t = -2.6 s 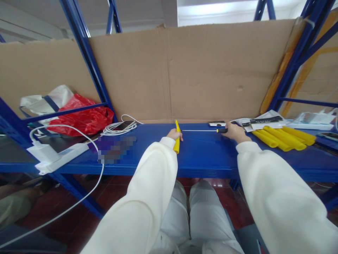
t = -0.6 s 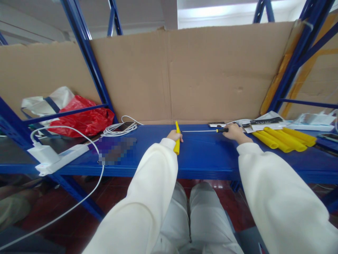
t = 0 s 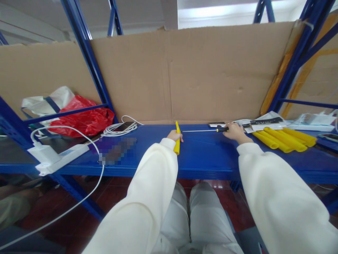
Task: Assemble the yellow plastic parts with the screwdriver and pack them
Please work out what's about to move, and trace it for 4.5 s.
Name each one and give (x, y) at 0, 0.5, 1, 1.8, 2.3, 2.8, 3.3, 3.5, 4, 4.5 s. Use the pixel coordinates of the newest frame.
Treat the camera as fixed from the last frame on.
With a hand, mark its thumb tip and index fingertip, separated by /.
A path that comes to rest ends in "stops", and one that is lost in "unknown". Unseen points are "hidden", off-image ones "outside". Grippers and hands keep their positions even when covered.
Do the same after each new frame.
yellow plastic scraper: (178, 138) (178, 138) (179, 137) (195, 138) (198, 139) (194, 137) (192, 137) (195, 136) (212, 131) hidden
long screwdriver with black and yellow handle: (211, 131) (211, 131) (212, 132) (199, 138) stops
left hand: (181, 140)/(182, 138) (180, 140)/(181, 138) (181, 140)/(182, 138) (198, 140)/(202, 135) (201, 140)/(205, 133) (197, 139)/(201, 135) (197, 139)/(198, 135) (202, 135)/(203, 131) (217, 131)/(219, 128) unknown
right hand: (224, 132)/(222, 130) (224, 133)/(221, 130) (226, 133)/(223, 129) (202, 133)/(200, 131) (205, 129)/(201, 130) (211, 128)/(207, 129) (226, 131)/(225, 131) (227, 130)/(226, 130) (229, 125)/(229, 126) unknown

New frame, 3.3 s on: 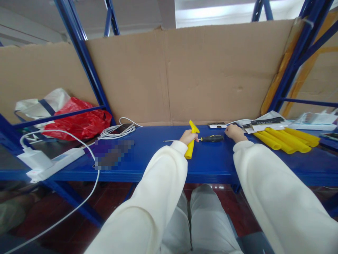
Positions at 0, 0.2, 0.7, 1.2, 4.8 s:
yellow plastic scraper: (192, 139) (195, 137) (212, 132) hidden hidden
long screwdriver with black and yellow handle: (199, 140) (199, 140) (199, 140) (199, 140) (214, 125)
left hand: (197, 140)/(198, 137) (202, 136)/(203, 132) (217, 131)/(219, 129) unknown
right hand: (226, 132)/(225, 132) (227, 130)/(227, 130) (229, 125)/(229, 126) unknown

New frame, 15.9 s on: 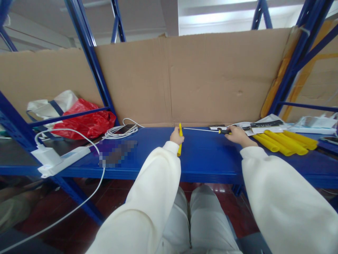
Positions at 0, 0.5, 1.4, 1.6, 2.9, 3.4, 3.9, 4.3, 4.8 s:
yellow plastic scraper: (181, 139) (181, 139) (181, 139) (181, 139) (180, 139) (181, 139) (181, 139) (186, 141) (193, 141)
long screwdriver with black and yellow handle: (213, 131) (213, 130) (213, 131) (214, 132) (213, 131) (214, 131) (214, 135) (202, 139) (198, 140)
left hand: (185, 138)/(181, 128) (184, 138)/(182, 128) (182, 139)/(181, 129) (183, 139)/(182, 129) (185, 138)/(182, 128) (186, 138)/(182, 128) (185, 139)/(182, 128) (189, 140)/(191, 130) (194, 142)/(200, 132)
right hand: (225, 134)/(225, 131) (226, 135)/(226, 130) (228, 134)/(225, 130) (227, 136)/(226, 131) (226, 135)/(225, 133) (226, 136)/(225, 133) (228, 137)/(226, 134) (213, 141)/(211, 138) (200, 135)/(198, 134)

